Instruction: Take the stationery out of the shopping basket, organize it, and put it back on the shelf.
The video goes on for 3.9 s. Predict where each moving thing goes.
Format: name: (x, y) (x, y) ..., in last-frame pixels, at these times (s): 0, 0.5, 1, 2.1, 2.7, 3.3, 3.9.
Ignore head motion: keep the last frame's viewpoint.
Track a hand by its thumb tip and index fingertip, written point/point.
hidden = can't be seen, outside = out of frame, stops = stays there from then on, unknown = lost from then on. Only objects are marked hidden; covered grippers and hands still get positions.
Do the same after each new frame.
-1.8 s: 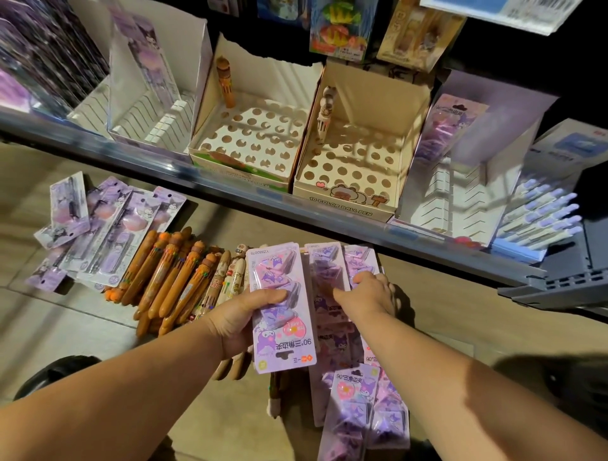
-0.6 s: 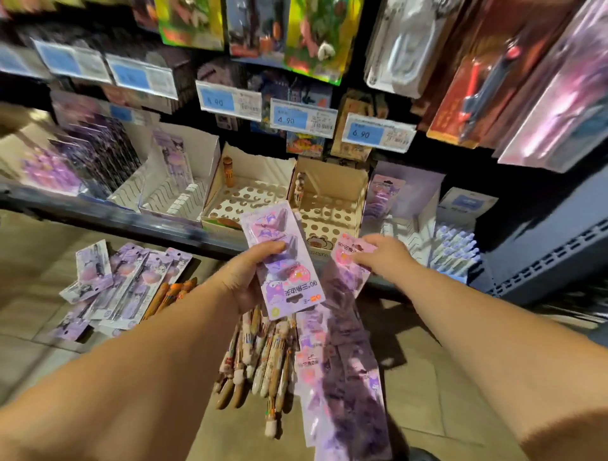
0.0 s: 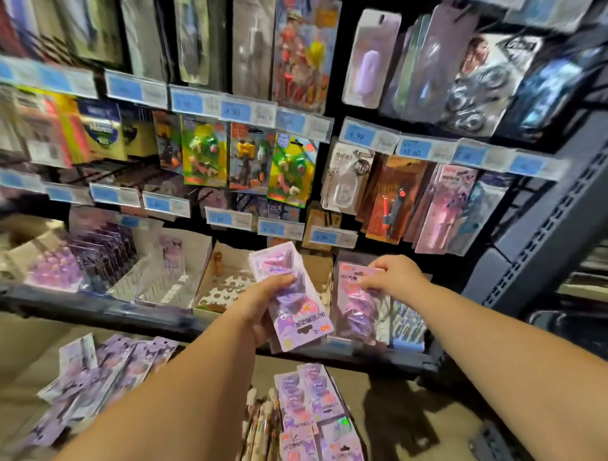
purple corner clip pack: (357, 301) (383, 321) (364, 297) hidden hidden (348, 276) (346, 279)
purple corner clip pack: (291, 296) (322, 324) (311, 325) (312, 312) (317, 315) (316, 314) (319, 309)
left hand: (301, 284)/(301, 284) (332, 316)/(330, 318) (317, 314)/(317, 321) (317, 304)/(318, 309) (323, 307)/(323, 314) (323, 306)/(322, 313) (328, 304)/(325, 311)
right hand: (354, 284)/(365, 279) (400, 300)/(396, 301) (377, 278)/(376, 279) unknown

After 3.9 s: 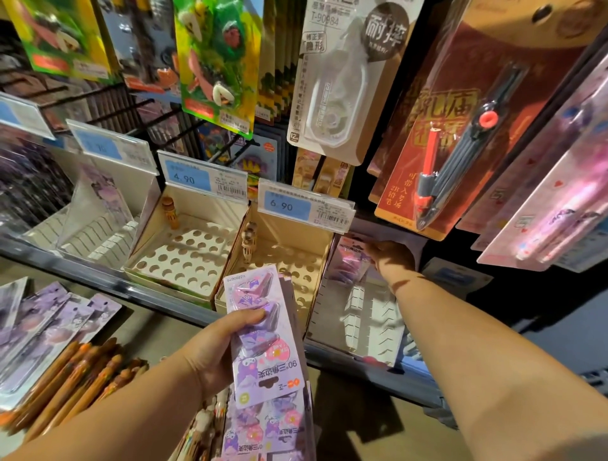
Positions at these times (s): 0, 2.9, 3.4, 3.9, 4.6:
purple corner clip pack: (264, 335) (250, 334) (255, 332) (258, 318) (261, 288)
left hand: (273, 338)/(283, 329) (253, 318)/(264, 316) (259, 317)/(268, 316) (260, 301)/(267, 301) (257, 293)/(267, 296)

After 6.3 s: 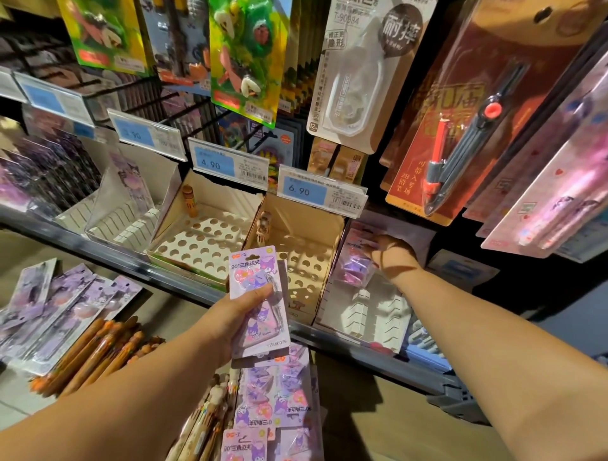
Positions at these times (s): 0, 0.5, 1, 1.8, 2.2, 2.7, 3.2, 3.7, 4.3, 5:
purple corner clip pack: hidden hidden (351, 264) (362, 253) stops
purple corner clip pack: (258, 302) (259, 302) (265, 300) (286, 301) (340, 274) (358, 256) (354, 264) (357, 266) (357, 267) (349, 275)
left hand: (274, 292)/(275, 299) (275, 292)/(278, 299) (283, 290)/(282, 295) (303, 296)/(295, 296) (283, 291)/(277, 305) (280, 290)/(278, 304) (280, 288)/(276, 302) (282, 288)/(278, 302) stops

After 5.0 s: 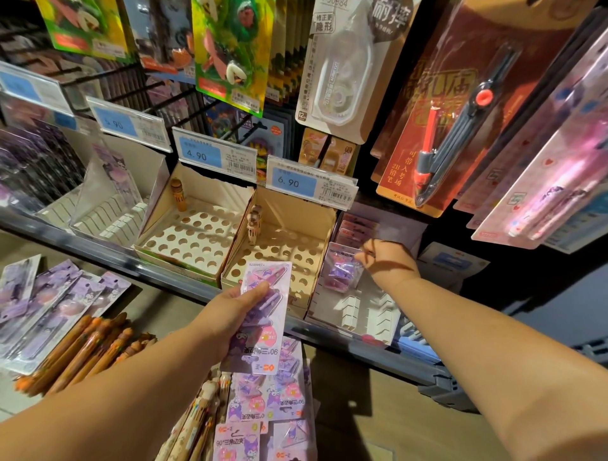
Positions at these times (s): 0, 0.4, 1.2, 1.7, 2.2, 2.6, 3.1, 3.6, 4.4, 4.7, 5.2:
purple corner clip pack: (341, 268) (345, 268) (350, 255) stops
purple corner clip pack: (258, 317) (261, 314) (286, 275) (345, 263) (354, 265) (350, 265) (353, 268) (350, 269) (346, 270) (348, 273) (345, 276)
left hand: (274, 286)/(271, 299) (272, 281)/(276, 294) (291, 264)/(289, 262) (309, 260)/(294, 246) (345, 247)/(348, 240) (344, 245)/(346, 237) (347, 247)/(345, 239) (340, 253)/(341, 246) (334, 257)/(332, 251) (341, 259)/(339, 253) (341, 262)/(334, 260)
right hand: (364, 251)/(370, 261) (366, 254)/(371, 259) (303, 317)/(301, 310) (375, 264)/(371, 259) (362, 246)/(359, 243) (363, 252)/(368, 251) (375, 257)/(379, 265) (371, 256)/(369, 266) (367, 257)/(368, 269) (373, 261)/(374, 272) (359, 267)/(369, 267)

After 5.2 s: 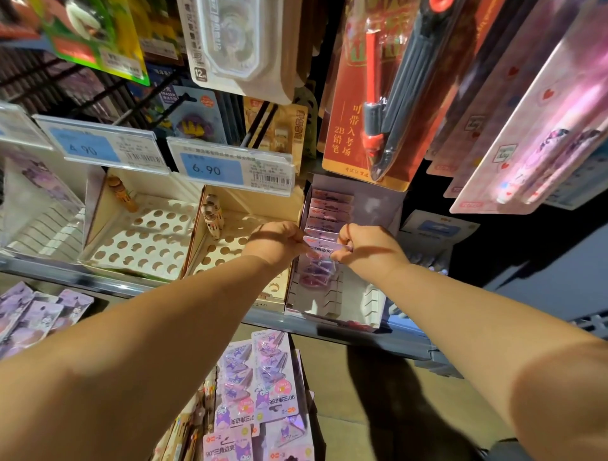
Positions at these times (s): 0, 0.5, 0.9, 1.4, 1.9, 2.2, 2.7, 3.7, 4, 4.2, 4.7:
purple corner clip pack: (275, 375) (275, 375) (275, 375) (275, 375) (270, 371) (271, 379) (244, 406) (201, 359) (203, 368) (231, 340) (222, 343)
purple corner clip pack: (235, 382) (235, 382) (235, 382) (235, 382) (235, 382) (235, 382) (235, 382) (256, 389) (227, 389) (201, 386) (189, 379)
purple corner clip pack: (228, 445) (228, 445) (228, 445) (228, 445) (228, 445) (228, 445) (228, 445) (228, 445) (228, 445) (228, 445) outside
left hand: (313, 248)/(305, 246) (309, 245)/(302, 238) (305, 243)/(302, 244) (251, 358)/(241, 356) (236, 387)/(236, 357) (246, 379)/(247, 349) (229, 418)/(238, 394) (199, 379)/(211, 353) (212, 366)/(228, 366) (212, 388)/(226, 379) (196, 386)/(217, 374)
right hand: (334, 250)/(345, 249) (331, 251)/(348, 250) (334, 255)/(347, 254) (273, 358)/(285, 367) (270, 402)/(285, 404) (275, 398)/(282, 401) (269, 380)/(266, 386) (240, 401)/(252, 396) (209, 410)/(227, 395) (191, 412)/(213, 400) outside/(234, 452)

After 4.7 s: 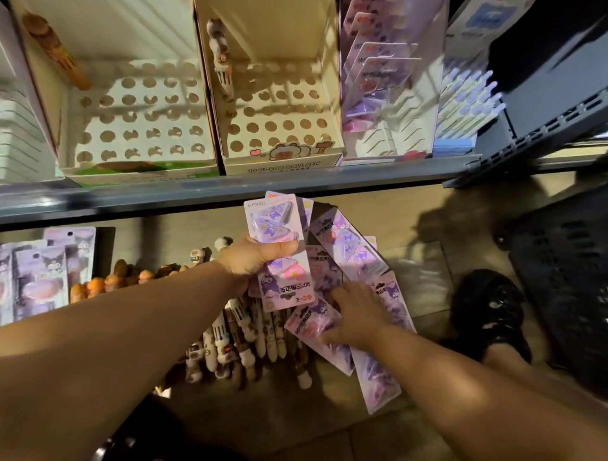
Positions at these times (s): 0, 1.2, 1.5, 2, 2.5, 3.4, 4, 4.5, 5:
purple corner clip pack: (298, 209) (295, 207) (300, 212) (313, 219) (314, 220) hidden hidden hidden hidden
purple corner clip pack: (280, 252) (291, 267) (295, 272) (297, 276) (299, 277) (308, 269) (332, 176) (259, 122) (193, 127)
purple corner clip pack: (321, 333) (364, 369) (362, 373) (362, 378) (394, 328) (400, 326) (440, 157) (364, 107) (307, 97)
purple corner clip pack: (376, 380) hidden hidden hidden hidden hidden (426, 170) (376, 209) (336, 213)
purple corner clip pack: (392, 299) (392, 299) (392, 299) (392, 299) (409, 294) (434, 381) hidden (329, 5) (210, 15)
left hand: (301, 250)/(303, 239) (314, 267)/(315, 251) (316, 273)/(319, 251) (317, 277)/(322, 257) (321, 279)/(324, 259) (328, 268)/(331, 250) (359, 157)/(357, 166) (313, 13)/(301, 55) (263, 22)/(194, 53)
right hand: (320, 333)/(329, 299) (344, 361)/(367, 338) (345, 363)/(365, 337) (342, 373)/(372, 329) (370, 323)/(394, 302) (380, 313)/(405, 294) (409, 111)/(393, 131) (330, 53)/(321, 46) (259, 21)/(257, 35)

